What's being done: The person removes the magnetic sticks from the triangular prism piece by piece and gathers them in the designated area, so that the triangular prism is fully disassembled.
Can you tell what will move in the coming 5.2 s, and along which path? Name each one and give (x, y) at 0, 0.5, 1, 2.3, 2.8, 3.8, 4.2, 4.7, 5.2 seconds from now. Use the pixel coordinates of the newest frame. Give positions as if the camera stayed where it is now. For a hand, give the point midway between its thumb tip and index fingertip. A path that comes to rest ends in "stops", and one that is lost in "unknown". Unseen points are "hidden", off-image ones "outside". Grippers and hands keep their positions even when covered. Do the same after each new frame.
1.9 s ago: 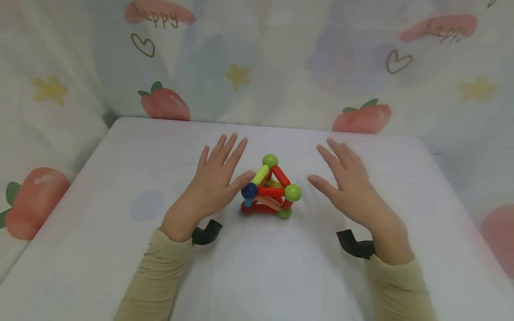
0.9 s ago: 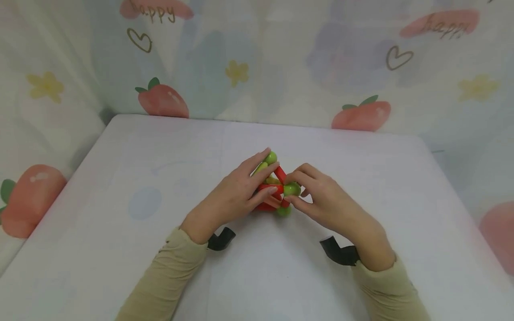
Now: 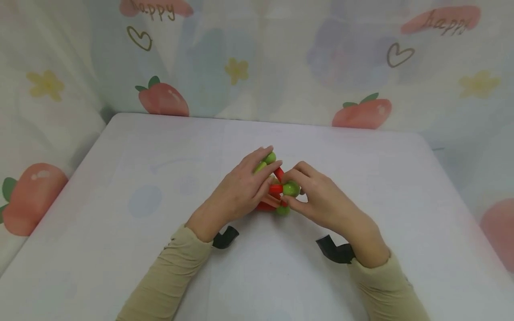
green magnetic ball: (292, 189) (292, 188) (293, 188) (298, 187) (295, 187) (310, 178) (318, 170) (326, 164) (325, 159)
right hand: (292, 194) (293, 193) (293, 191) (300, 187) (298, 191) (307, 182) (318, 172) (329, 164) (329, 160)

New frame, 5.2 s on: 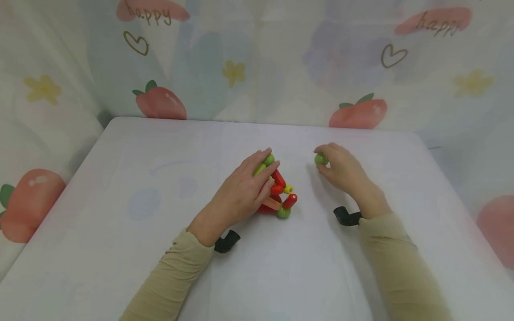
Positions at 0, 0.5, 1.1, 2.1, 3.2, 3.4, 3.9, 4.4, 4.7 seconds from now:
green magnetic ball: (321, 160) (324, 155) (318, 158) (333, 167) stops
red magnetic stick: (278, 177) (278, 177) (278, 177) (278, 177) (276, 175) (276, 176) (277, 176) (284, 168) (285, 168)
right hand: (326, 160) (330, 157) (326, 159) (318, 153) (289, 177) (288, 179) (288, 176) (293, 169) (289, 167)

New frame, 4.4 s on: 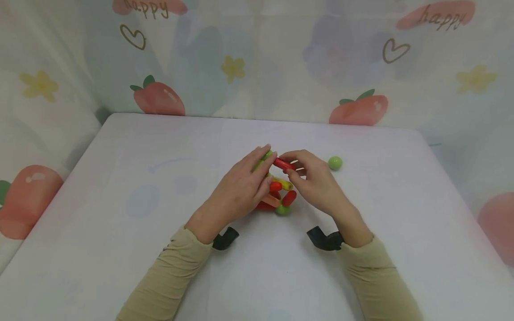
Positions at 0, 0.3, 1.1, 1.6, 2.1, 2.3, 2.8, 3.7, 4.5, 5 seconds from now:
red magnetic stick: (284, 165) (284, 164) (284, 165) (285, 165) (298, 160) (301, 159) (319, 162) (341, 158) (338, 167) (338, 170)
right hand: (293, 165) (288, 163) (289, 164) (290, 164) (302, 158) (306, 157) (322, 163) (345, 157) (343, 169) (341, 171)

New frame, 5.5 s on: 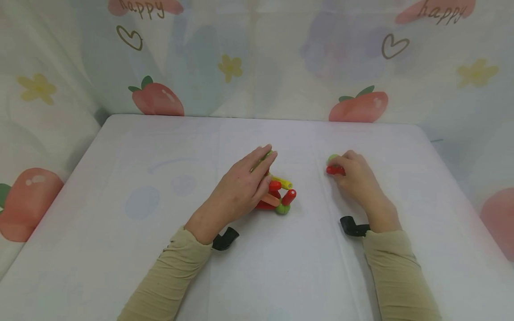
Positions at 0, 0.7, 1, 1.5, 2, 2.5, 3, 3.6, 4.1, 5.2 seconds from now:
right hand: (340, 171) (339, 173) (339, 173) (344, 171) (337, 163) (321, 168) (297, 185) (294, 196) stops

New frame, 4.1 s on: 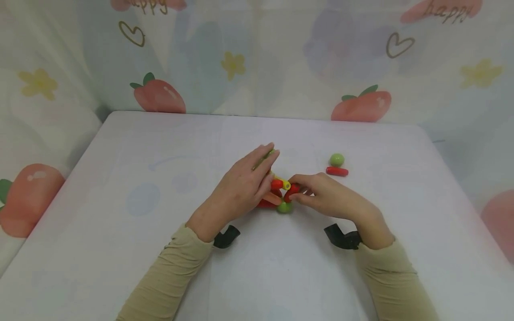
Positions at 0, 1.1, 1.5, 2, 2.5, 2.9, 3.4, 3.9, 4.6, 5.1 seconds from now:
red magnetic stick: (292, 193) (294, 192) (304, 184) (310, 176) (330, 165) (339, 164) (344, 165) (342, 169) (339, 175) (337, 176)
right hand: (298, 195) (298, 195) (307, 189) (314, 179) (335, 170) (343, 169) (348, 167) (347, 170) (342, 175) (343, 176)

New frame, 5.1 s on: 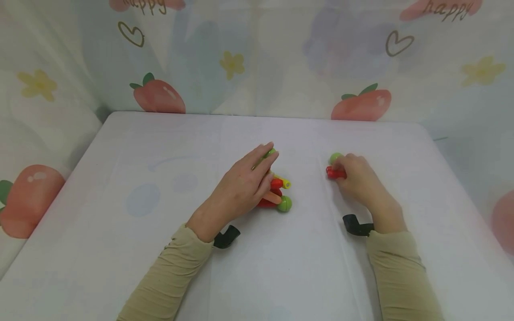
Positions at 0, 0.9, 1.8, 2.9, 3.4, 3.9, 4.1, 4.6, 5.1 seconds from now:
right hand: (343, 175) (350, 172) (347, 170) (292, 180) (279, 186) (276, 187) (276, 188) (274, 190) (277, 193)

